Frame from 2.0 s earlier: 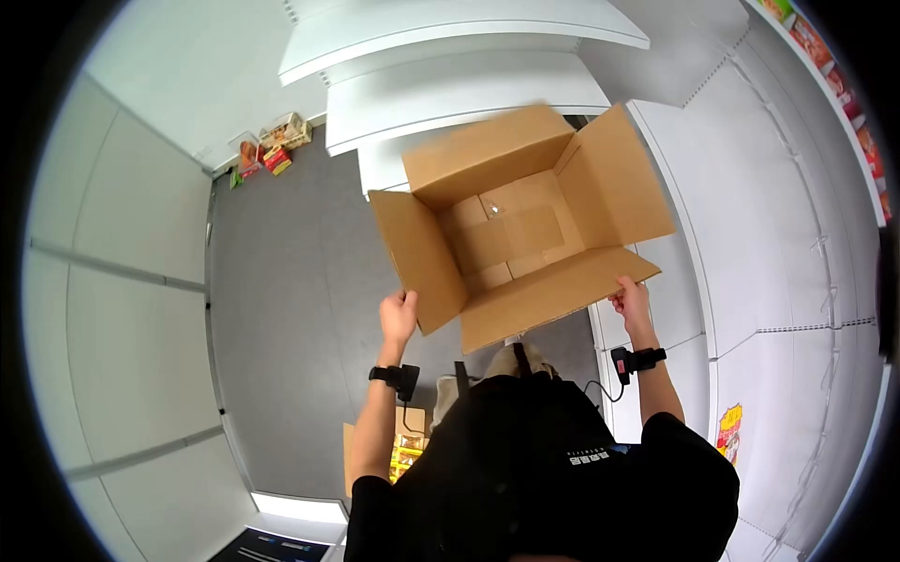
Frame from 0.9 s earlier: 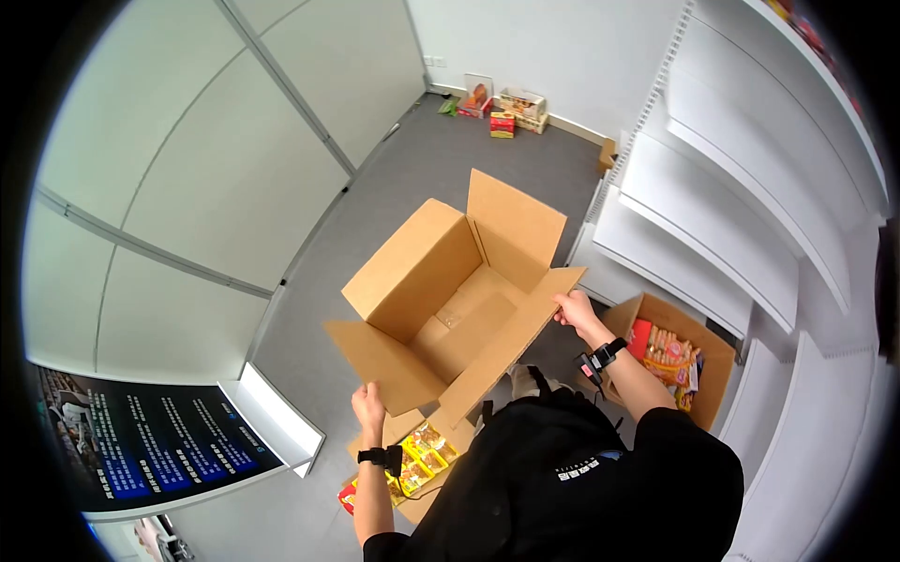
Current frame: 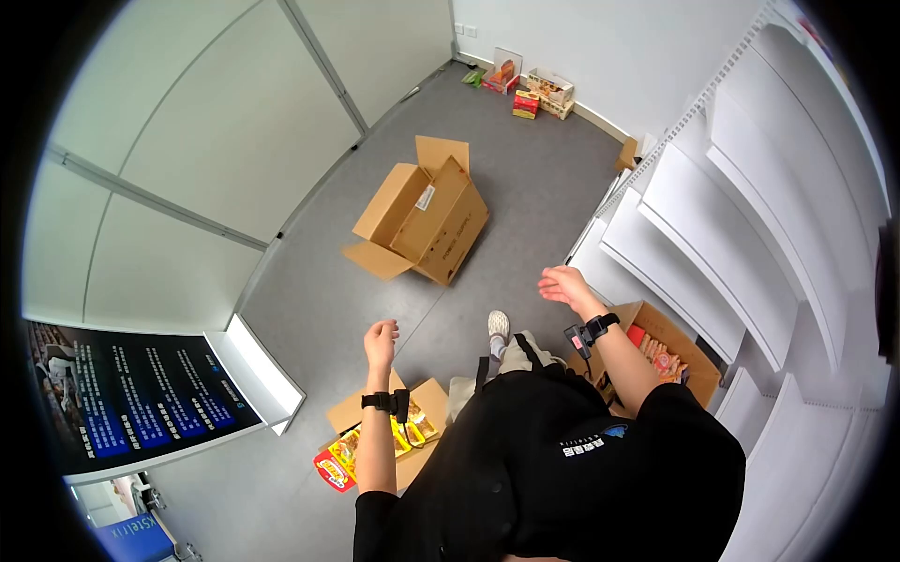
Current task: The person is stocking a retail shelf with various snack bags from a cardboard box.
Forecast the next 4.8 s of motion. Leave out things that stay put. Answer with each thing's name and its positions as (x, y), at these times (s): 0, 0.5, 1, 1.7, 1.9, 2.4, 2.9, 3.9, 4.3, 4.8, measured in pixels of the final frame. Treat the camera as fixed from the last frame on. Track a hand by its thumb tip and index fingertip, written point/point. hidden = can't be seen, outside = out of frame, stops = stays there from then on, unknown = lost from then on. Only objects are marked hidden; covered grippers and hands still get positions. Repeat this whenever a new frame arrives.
cardboard box of snack packs: (392, 429) (392, 429) (392, 429) (392, 429) (392, 429) (392, 429) (392, 429) (397, 422) (398, 424) (381, 457)
yellow snack display card with red header: (363, 445) (363, 445) (363, 445) (363, 445) (363, 445) (363, 445) (363, 445) (383, 428) (387, 428) (359, 472)
left hand: (389, 323)/(396, 322) (400, 421)/(406, 419) (438, 469)/(444, 469) (438, 502)/(442, 500) (403, 515)/(407, 513) (352, 503)/(355, 503) (325, 486)/(324, 484) (346, 455)/(348, 461) (350, 452)/(349, 455) (303, 468)/(306, 468)
right hand: (547, 271)/(545, 276) (564, 375)/(558, 378) (613, 439)/(605, 439) (591, 499)/(584, 497) (552, 506)/(546, 504) (499, 524)/(495, 522) (445, 469)/(444, 471) (446, 399)/(464, 393) (429, 417)/(437, 418) (434, 488)/(446, 489)

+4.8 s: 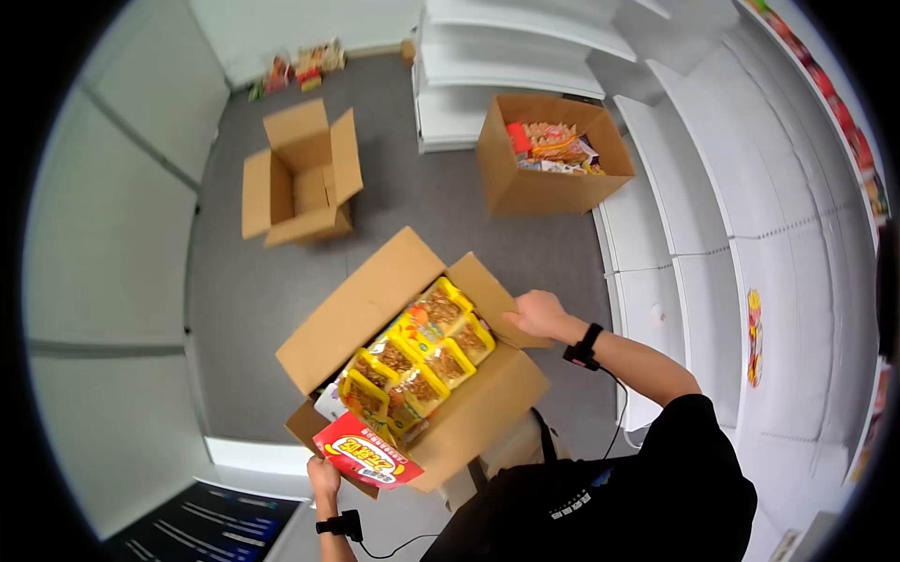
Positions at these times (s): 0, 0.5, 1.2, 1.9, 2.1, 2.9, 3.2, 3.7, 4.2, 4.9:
cardboard box of snack packs: (415, 362) (565, 134) (556, 158) (618, 69) (601, 78) (606, 114) stops
yellow snack display card with red header: (401, 379) (563, 103) (553, 125) (616, 30) (604, 42) (585, 70) (603, 71) (668, 38) (715, 40) (758, 180)
left hand: (331, 450)/(336, 452) (438, 104)/(424, 119) (450, 118)/(438, 120) (539, 19)/(544, 27) (534, 31)/(540, 38) (538, 48)/(533, 65) (562, 56)/(551, 61) (650, 5)/(641, 3) outside (735, 128)/(730, 128)
right hand: (508, 315)/(522, 313) (673, 134)/(682, 146) (668, 158)/(674, 168) (696, 65)/(700, 75) (680, 74)/(683, 83) (653, 111)/(648, 118) (673, 135)/(667, 139) (706, 205)/(698, 207) (706, 189)/(698, 190) (762, 219)/(756, 214)

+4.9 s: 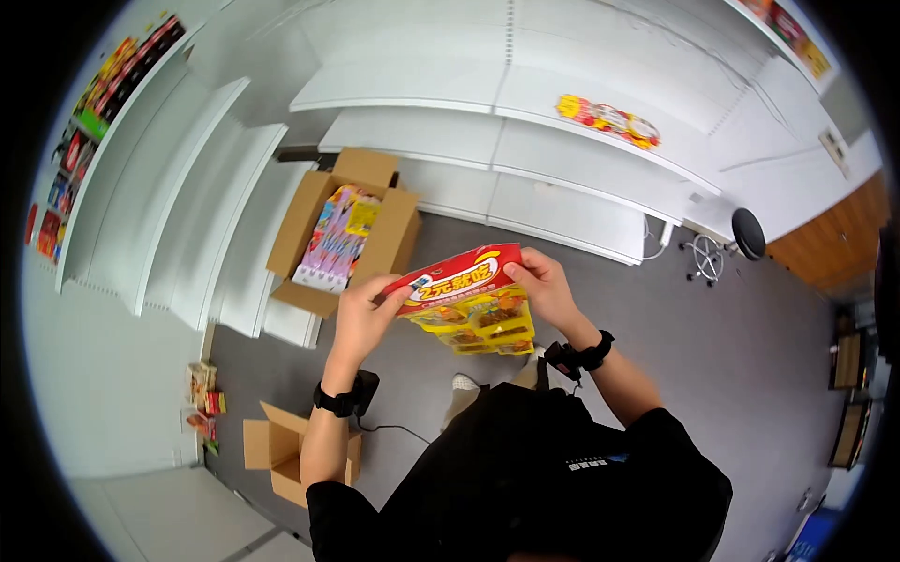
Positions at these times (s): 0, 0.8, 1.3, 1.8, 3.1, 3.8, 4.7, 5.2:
yellow snack display card with red header: (471, 299) (737, 245) (761, 199) (761, 150) (766, 146) (755, 146) (756, 167) (756, 167)
left hand: (408, 290)/(405, 285) (724, 237)/(722, 235) (749, 195)/(747, 192) (757, 151)/(753, 151) (769, 149)/(766, 149) (747, 140)/(743, 140) (662, 254)/(658, 254) (579, 294)/(575, 292)
right hand: (509, 267)/(502, 267) (784, 247)/(780, 243) (801, 192)/(798, 190) (792, 145)/(789, 143) (792, 139)/(789, 138) (785, 137)/(782, 136) (718, 171)/(712, 172) (620, 151)/(615, 155)

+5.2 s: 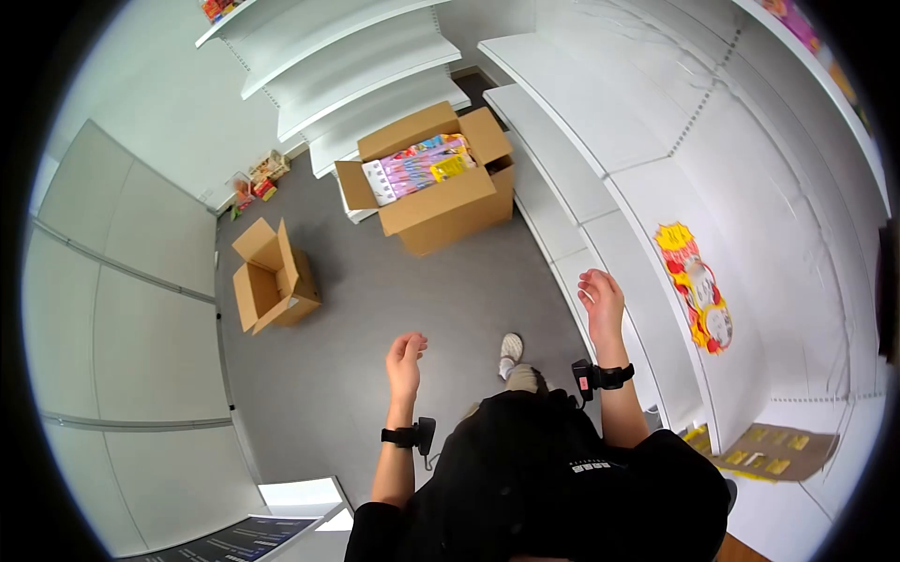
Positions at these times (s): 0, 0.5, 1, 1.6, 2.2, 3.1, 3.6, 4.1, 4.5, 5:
yellow crab snack pouch: (449, 169) (449, 169) (449, 169) (449, 169) (454, 174) (430, 92) (428, 89) (516, 116) (538, 156) (380, 288)
left hand: (415, 337)/(421, 335) (400, 259)/(406, 261) (387, 196)/(393, 201) (416, 161)/(419, 166) (439, 175)/(435, 182) (425, 115)/(423, 107) (403, 109)/(408, 107) (485, 141)/(491, 140) (500, 187)/(507, 183) (359, 310)/(368, 301)
right hand: (597, 273)/(591, 273) (553, 171)/(547, 174) (521, 128)/(518, 132) (507, 106)/(505, 110) (519, 91)/(516, 95) (434, 89)/(427, 96) (433, 94)/(433, 94) (514, 146)/(513, 141) (539, 197)/(537, 186) (382, 325)/(385, 311)

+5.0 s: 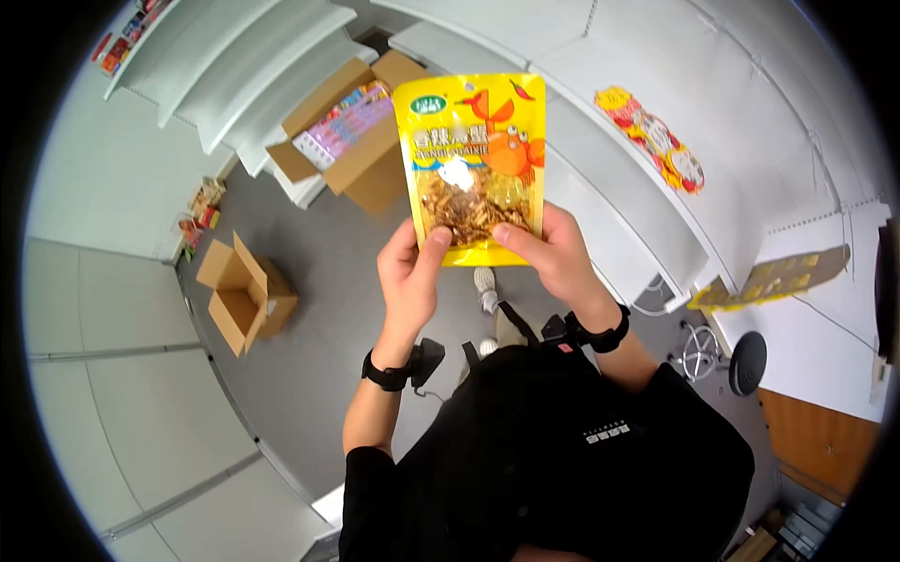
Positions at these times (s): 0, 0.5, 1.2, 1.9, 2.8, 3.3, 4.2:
yellow crab snack pouch: (472, 170) (418, 358) (864, 259) (865, 207) hidden hidden hidden
left hand: (443, 234)/(447, 217) (406, 400)/(407, 389) (865, 321)/(862, 317) (861, 313)/(858, 309) (767, 199)/(763, 200) (630, 161)/(628, 166) (385, 168)/(391, 171)
right hand: (501, 230)/(489, 211) (432, 403)/(427, 386) (877, 293)/(874, 279) unknown

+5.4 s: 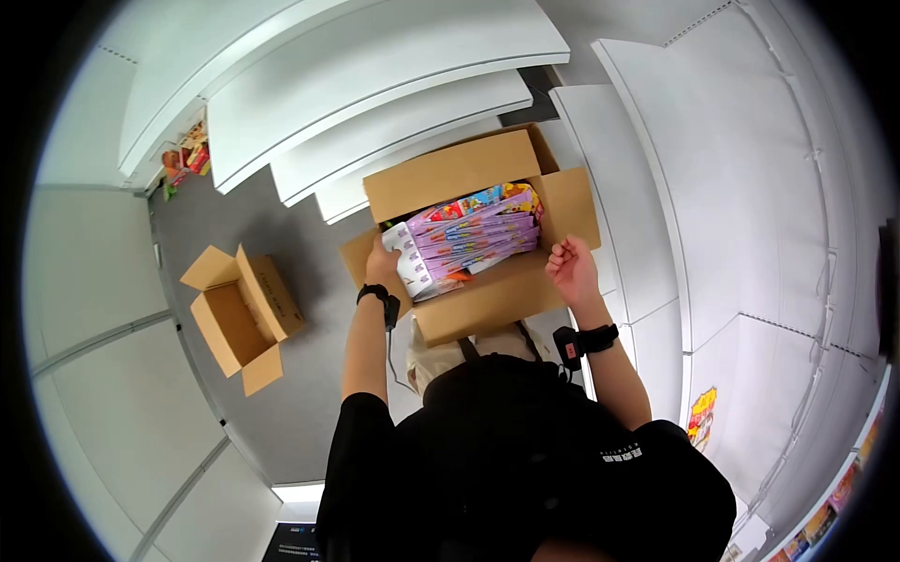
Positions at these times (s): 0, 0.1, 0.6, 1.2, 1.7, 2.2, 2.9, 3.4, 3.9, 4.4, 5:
purple candy strips on white card: (457, 243) (458, 244) (466, 238) (459, 249) (463, 420) (522, 503) (586, 507) (631, 507) (647, 513) (674, 515) (718, 507)
left hand: (398, 249)/(383, 237) (398, 249)/(382, 234) (420, 253)/(412, 251) (435, 221)/(437, 231) (480, 439)/(491, 434) (534, 522)/(532, 518) (621, 526)/(618, 525) (646, 520)/(643, 518) (664, 521)/(663, 518) (692, 514)/(691, 511) (746, 520)/(746, 518)
right hand: (570, 235)/(567, 245) (575, 243)/(571, 252) (570, 296)/(563, 303) (573, 376)/(565, 382) (536, 450)/(549, 423) (551, 534)/(549, 528) (601, 524)/(597, 521) (638, 519)/(643, 512) (660, 527)/(659, 523) (696, 524)/(694, 521) (745, 526)/(746, 523)

